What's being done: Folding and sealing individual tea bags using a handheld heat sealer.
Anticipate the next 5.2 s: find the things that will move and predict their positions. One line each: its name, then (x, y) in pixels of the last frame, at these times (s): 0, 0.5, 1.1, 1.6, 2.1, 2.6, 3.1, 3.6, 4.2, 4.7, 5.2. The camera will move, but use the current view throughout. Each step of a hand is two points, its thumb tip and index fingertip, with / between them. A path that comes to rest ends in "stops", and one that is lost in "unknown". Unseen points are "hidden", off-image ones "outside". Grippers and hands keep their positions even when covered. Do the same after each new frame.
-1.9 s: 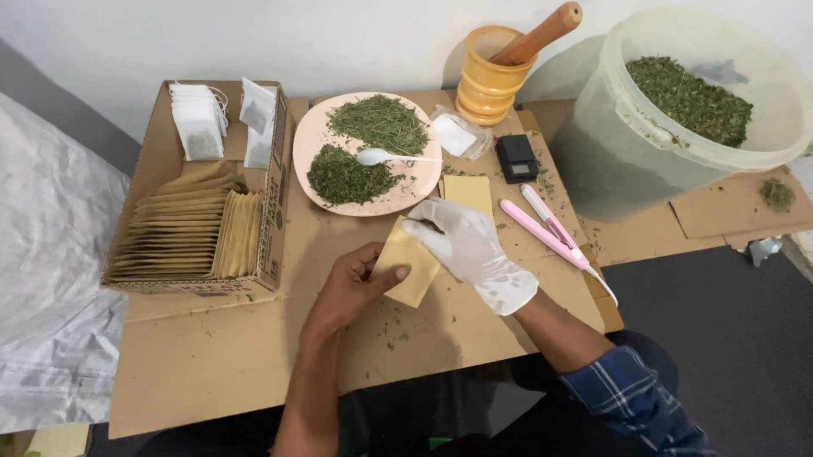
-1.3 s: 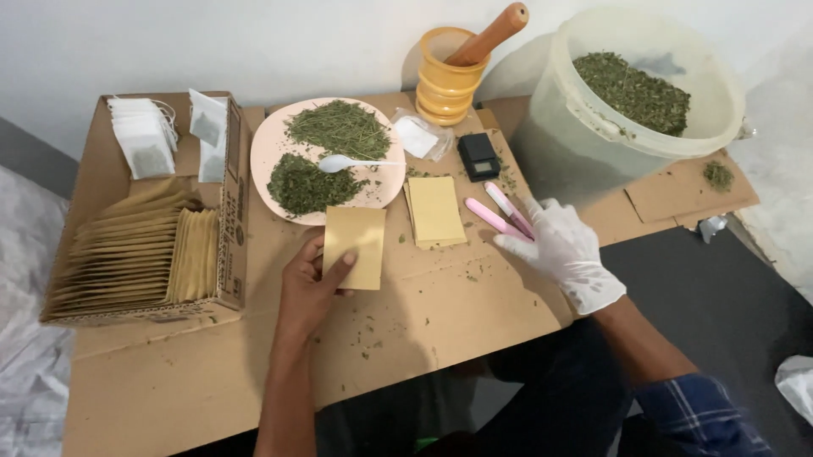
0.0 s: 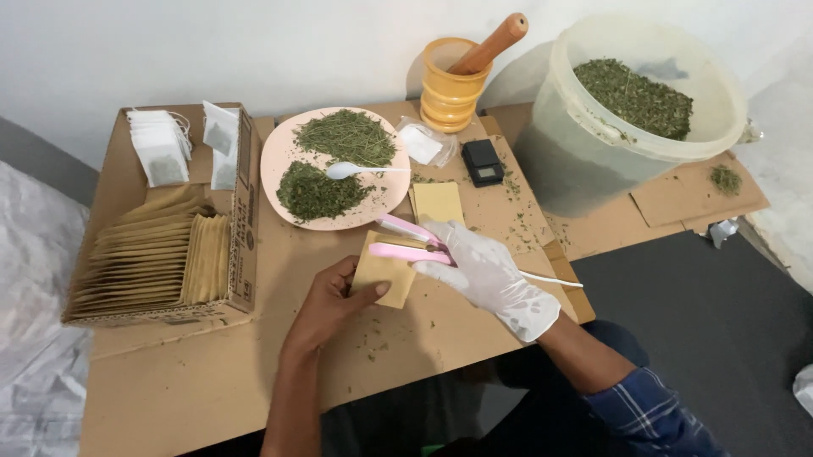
brown paper pouch: (385, 270) (385, 270) (381, 296) (377, 308) (380, 310) (380, 310) (371, 303) (380, 266) (384, 261) stops
pink handheld heat sealer: (419, 244) (415, 241) (399, 266) (394, 272) (397, 276) (396, 276) (389, 273) (396, 238) (397, 229) stops
left hand: (388, 285)/(388, 265) (386, 285)/(387, 266) (375, 284)/(367, 238) (379, 286)/(379, 256) (380, 291)/(380, 263) (379, 289)/(381, 260) (377, 286)/(377, 256) (382, 277)/(388, 260) (354, 261)/(374, 245) stops
right hand: (416, 270)/(422, 225) (418, 258)/(419, 230) (409, 281)/(403, 255) (402, 286)/(400, 266) (405, 288)/(402, 269) (407, 287)/(402, 264) (401, 284)/(396, 259) (409, 255)/(405, 229) (409, 244)/(411, 219) stops

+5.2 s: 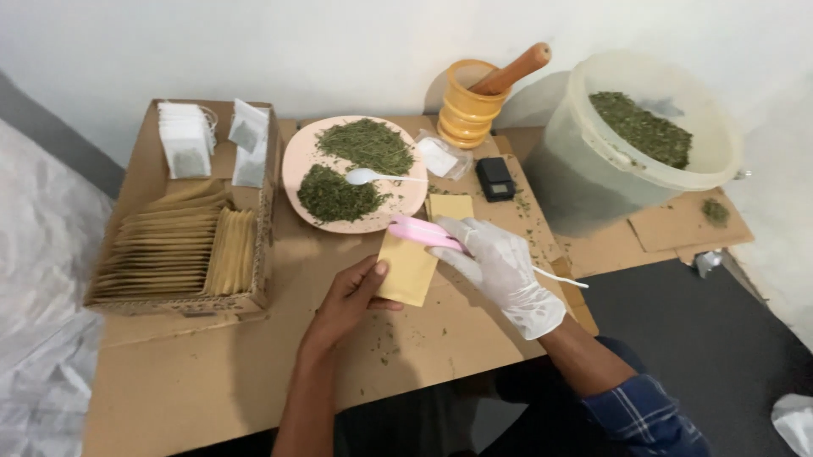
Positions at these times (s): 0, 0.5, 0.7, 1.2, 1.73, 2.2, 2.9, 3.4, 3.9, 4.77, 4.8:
brown paper pouch: (408, 265) (391, 252) (381, 244) (375, 239) (357, 228) (357, 228) (370, 240) (299, 179) (186, 152) (196, 187) (196, 187)
pink handheld heat sealer: (431, 235) (493, 213) (519, 222) (512, 232) (511, 234) (524, 245) stops
left hand: (382, 265)/(398, 251) (368, 253)/(379, 243) (361, 250)/(369, 239) (353, 251)/(357, 240) (337, 249)/(339, 232) (337, 254)/(346, 236) (358, 230)/(359, 212) (287, 214)/(297, 184) (146, 145)/(156, 132) (177, 168)/(188, 165) (183, 163)/(193, 161)
right hand: (434, 252)/(435, 224) (490, 239)/(498, 201) (517, 244)/(530, 217) (510, 255)/(526, 228) (487, 228)/(494, 214) (393, 224)/(392, 216) (385, 237)/(383, 227) (385, 203)/(379, 182) (432, 237)/(425, 226) (425, 260)/(417, 252) (425, 262)/(417, 253)

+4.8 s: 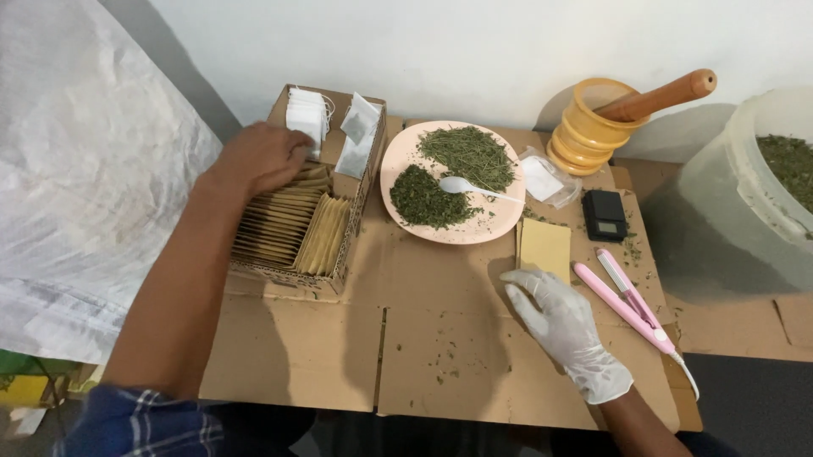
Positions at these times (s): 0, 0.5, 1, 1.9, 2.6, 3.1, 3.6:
left hand: (304, 146)/(312, 144) (336, 158)/(323, 179) (342, 164)/(329, 184) (494, 284)/(487, 289) (487, 284)/(473, 305) (488, 280)/(473, 304) (491, 281)/(460, 300)
right hand: (509, 291)/(501, 279) (502, 309)/(490, 300) (501, 308)/(491, 299) (500, 303)/(499, 291) (500, 304)/(498, 295) (507, 302)/(503, 289) (513, 300)/(505, 284)

